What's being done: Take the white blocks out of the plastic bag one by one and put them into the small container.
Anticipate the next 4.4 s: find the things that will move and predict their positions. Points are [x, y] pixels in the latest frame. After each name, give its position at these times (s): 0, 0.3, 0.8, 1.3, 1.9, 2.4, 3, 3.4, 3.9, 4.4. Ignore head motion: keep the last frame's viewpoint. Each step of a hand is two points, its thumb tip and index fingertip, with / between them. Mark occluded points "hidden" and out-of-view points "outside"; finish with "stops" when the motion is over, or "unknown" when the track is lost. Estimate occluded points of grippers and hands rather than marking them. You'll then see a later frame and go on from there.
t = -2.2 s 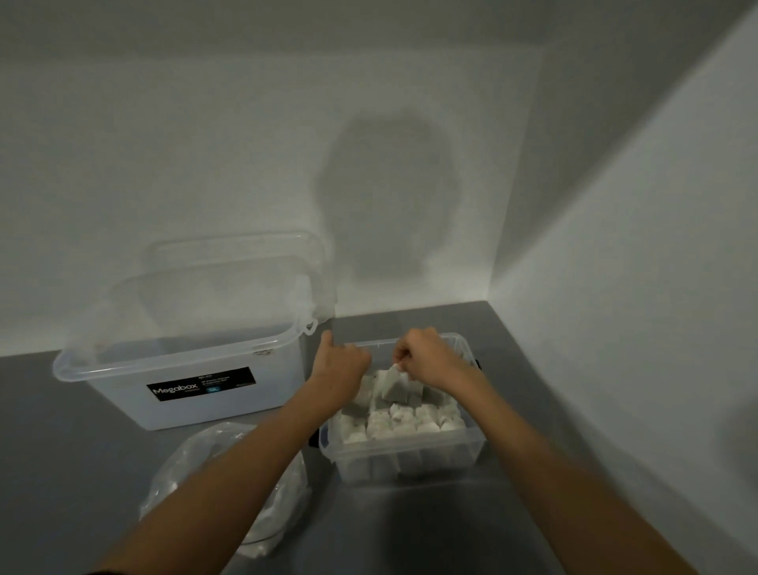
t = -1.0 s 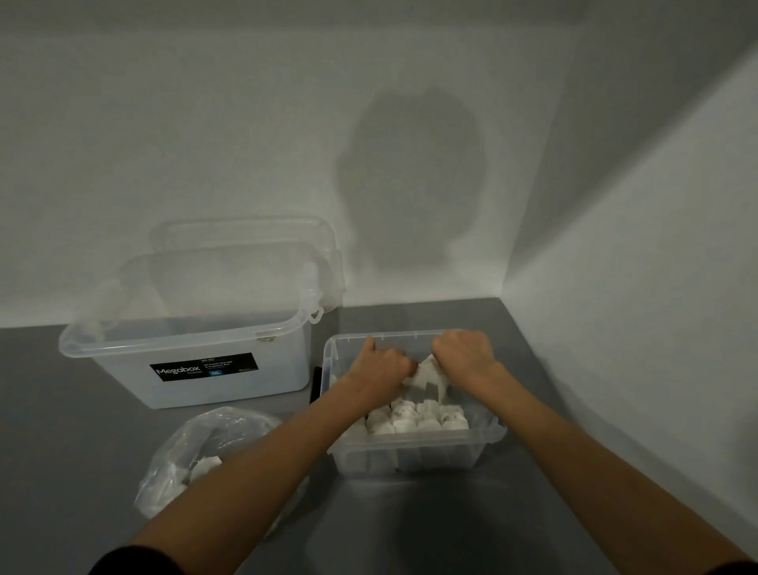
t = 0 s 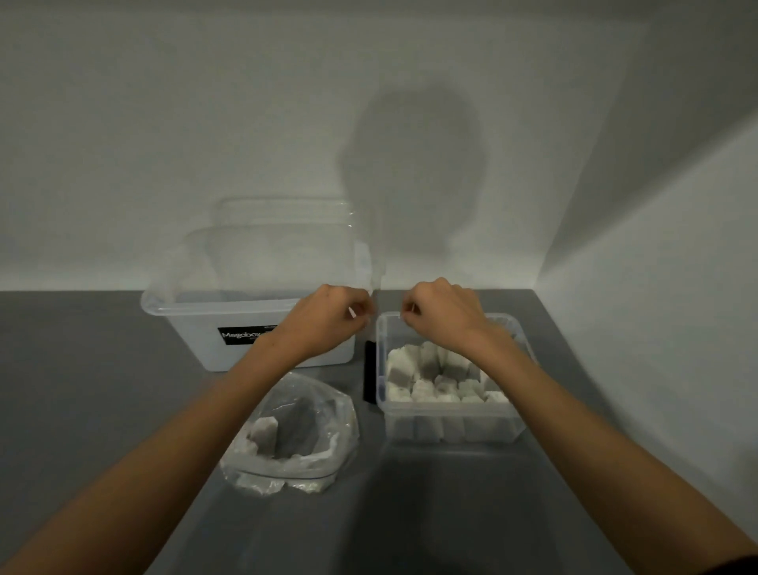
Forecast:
clear plastic zip bag: [291, 434] [291, 434] [277, 432] [274, 435] [281, 432] stops
white tea-bag-like block: [264, 435] [264, 435] [266, 431] [268, 426] [250, 395] [239, 394] [271, 357] [344, 331] [421, 330] [418, 362]
white tea-bag-like block: hidden hidden hidden hidden hidden hidden [310, 369] [358, 321] [430, 325] [445, 359]
left hand: [366, 316]/[371, 313] [293, 359]/[298, 362] [245, 405]/[257, 396] [252, 400]/[263, 388] [246, 378]/[252, 378] [238, 373]/[244, 373] [267, 347]/[281, 353] [359, 334]/[357, 330] [434, 324]/[427, 326] [418, 344]/[420, 343]
right hand: [415, 304]/[412, 315] [311, 347]/[308, 353] [264, 423]/[263, 420] [288, 406]/[283, 411] [274, 422]/[267, 427] [252, 439]/[254, 437] [317, 356]/[313, 355] [366, 316]/[365, 317] [428, 315]/[426, 309] [448, 337]/[442, 339]

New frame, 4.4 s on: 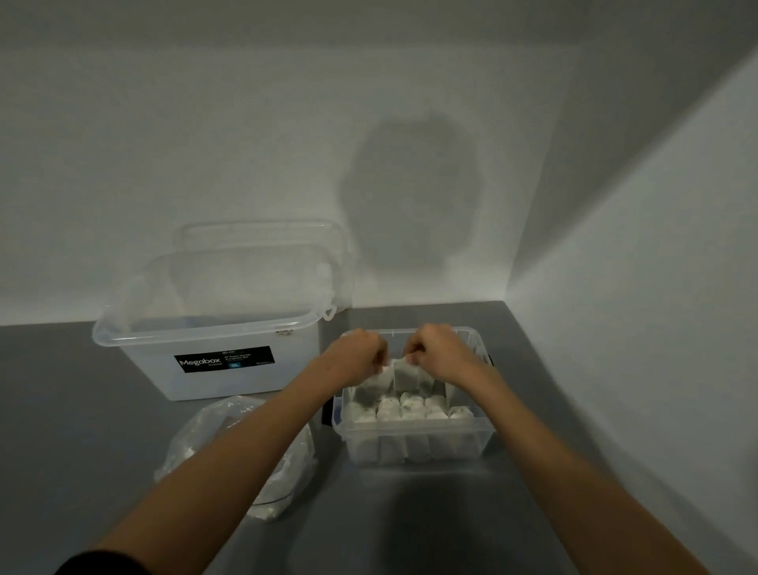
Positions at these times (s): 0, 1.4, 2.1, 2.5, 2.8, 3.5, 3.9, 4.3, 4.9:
clear plastic zip bag: [237, 456] [237, 456] [237, 456] [237, 456] [227, 458] [228, 462] [234, 473] stops
white tea-bag-like block: [379, 381] [369, 393] hidden hidden hidden hidden hidden hidden hidden
white tea-bag-like block: [406, 376] [391, 388] hidden hidden hidden hidden hidden hidden hidden
white tea-bag-like block: hidden hidden hidden hidden hidden hidden [234, 428] [218, 423] [202, 447]
left hand: [380, 362]/[382, 361] [361, 367]/[362, 361] [299, 321]/[301, 323] [238, 396]/[241, 404] [258, 468]/[265, 470] [260, 461]/[258, 462] [235, 436]/[226, 428] [230, 418]/[231, 395] [217, 425]/[218, 421]
right hand: [408, 354]/[404, 356] [401, 362]/[397, 361] [328, 317]/[322, 322] [245, 381]/[243, 382] [271, 438]/[276, 435] [303, 460]/[292, 439] [266, 420]/[268, 411] [238, 414]/[239, 409] [245, 489]/[258, 475]

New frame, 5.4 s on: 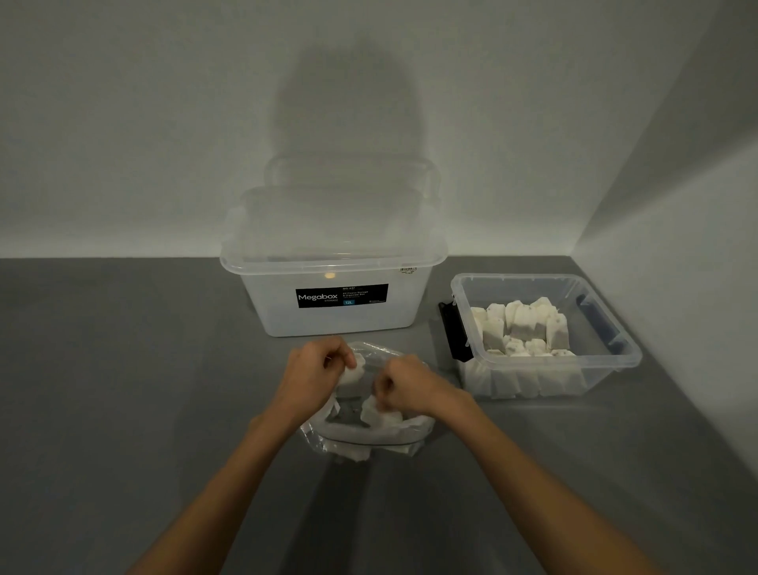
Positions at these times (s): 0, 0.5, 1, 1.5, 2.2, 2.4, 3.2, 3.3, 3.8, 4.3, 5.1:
white tea-bag-like block: [351, 375] [379, 338] [493, 280] [542, 300] [539, 320] [528, 325] [522, 330] [522, 330] hidden hidden hidden
white tea-bag-like block: [377, 411] [408, 321] [520, 289] [562, 302] [565, 316] [554, 324] [545, 330] [545, 331] hidden hidden hidden
left hand: [336, 360]/[353, 369] [380, 327]/[386, 322] [486, 287]/[491, 276] [549, 297]/[536, 294] [528, 308]/[531, 304] [514, 311]/[515, 310] [505, 304]/[500, 302] [509, 288]/[507, 291] [400, 306]/[396, 300] [323, 388]/[318, 379] [326, 369]/[316, 343]
right hand: [381, 398]/[380, 403] [413, 319]/[414, 318] [515, 315]/[480, 299] [553, 282]/[549, 274] [575, 296]/[564, 308] [555, 304]/[558, 313] [552, 296]/[548, 306] [554, 281]/[550, 293] [441, 296]/[433, 305] [345, 405]/[336, 397] [372, 381]/[362, 372]

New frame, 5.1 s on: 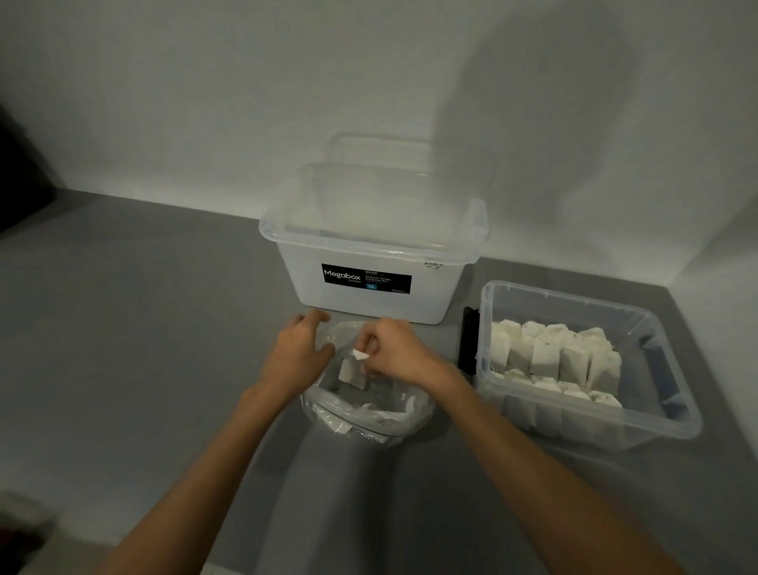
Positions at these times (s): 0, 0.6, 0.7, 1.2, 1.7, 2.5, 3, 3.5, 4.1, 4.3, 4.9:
white tea-bag-like block: [354, 370] [333, 356] [331, 358] [329, 356] [362, 320] [550, 329] [557, 344] [556, 348] [574, 344] [576, 360] [577, 369]
white tea-bag-like block: hidden hidden hidden hidden [403, 324] [571, 294] [616, 364] [611, 367] hidden hidden hidden
left hand: [330, 344]/[328, 318] [337, 336]/[337, 337] [335, 339]/[335, 340] [331, 336]/[334, 336] [356, 313]/[374, 305] [561, 317]/[555, 319] [560, 318]/[567, 319] [544, 328]/[553, 325] [565, 316]/[568, 304] [564, 313]/[566, 306] [558, 309]/[558, 302]
right hand: [368, 366]/[361, 355] [350, 392]/[348, 386] [340, 401]/[340, 396] [345, 402]/[341, 400] [404, 316]/[404, 313] [595, 294]/[591, 286] [631, 336]/[619, 336] [636, 341]/[621, 349] [576, 328]/[577, 326] [584, 350]/[580, 347] [610, 331]/[602, 337]

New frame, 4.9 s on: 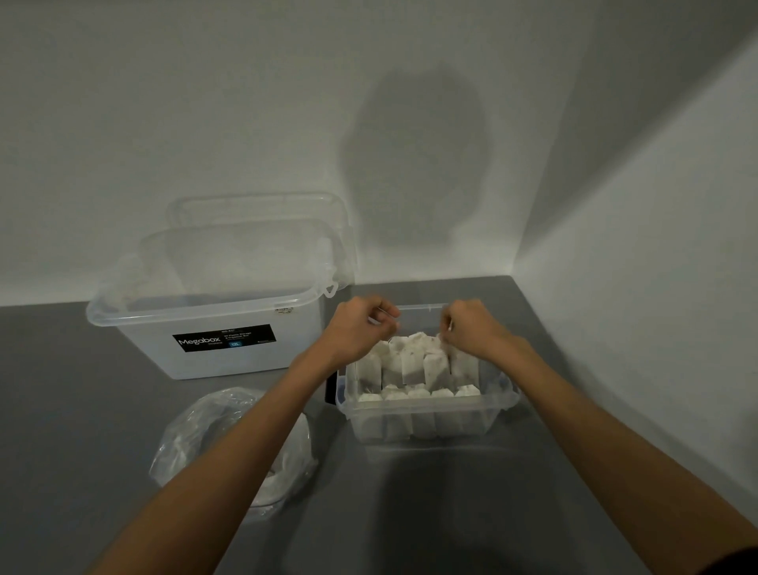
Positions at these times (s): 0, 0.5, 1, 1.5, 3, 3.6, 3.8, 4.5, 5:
clear plastic zip bag: [233, 451] [233, 451] [218, 459] [223, 461] [236, 439] stops
white tea-bag-like block: hidden hidden hidden hidden [247, 346] [347, 324] [375, 321] [403, 367] [409, 372]
left hand: [397, 323]/[397, 316] [305, 331]/[311, 326] [244, 461]/[255, 458] [263, 479]/[257, 474] [252, 351]/[252, 327] [350, 321]/[351, 311] [388, 336]/[385, 308] [378, 347]/[382, 340] [356, 343]/[354, 330]
right hand: [452, 329]/[449, 336] [333, 324]/[331, 324] [274, 428]/[271, 425] [288, 465]/[286, 443] [270, 356]/[271, 351] [361, 297]/[357, 297] [391, 293]/[387, 294] [411, 342]/[409, 350] [436, 320]/[429, 330]

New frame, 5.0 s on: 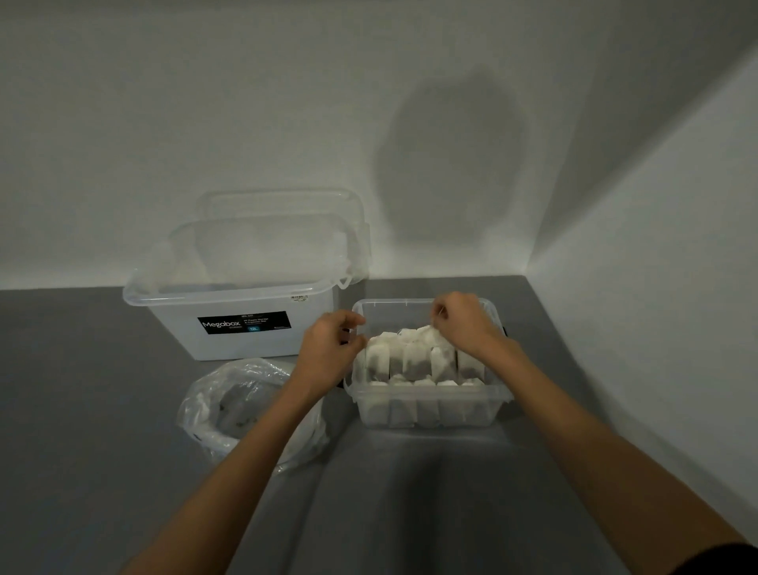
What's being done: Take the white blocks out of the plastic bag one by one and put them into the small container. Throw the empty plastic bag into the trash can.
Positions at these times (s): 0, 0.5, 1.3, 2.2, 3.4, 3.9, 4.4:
clear plastic zip bag: [251, 414] [251, 414] [251, 414] [251, 414] outside outside outside
small clear container with black latches: [429, 365] [425, 358] [421, 299] [418, 297] [418, 297] [418, 297] hidden
left hand: [364, 330]/[364, 319] [423, 390]/[423, 379] [418, 309]/[416, 307] [303, 334]/[311, 326] outside/[392, 573] outside outside
right hand: [444, 313]/[436, 322] [443, 395]/[438, 386] [437, 309]/[435, 307] [362, 325]/[353, 323] outside outside outside

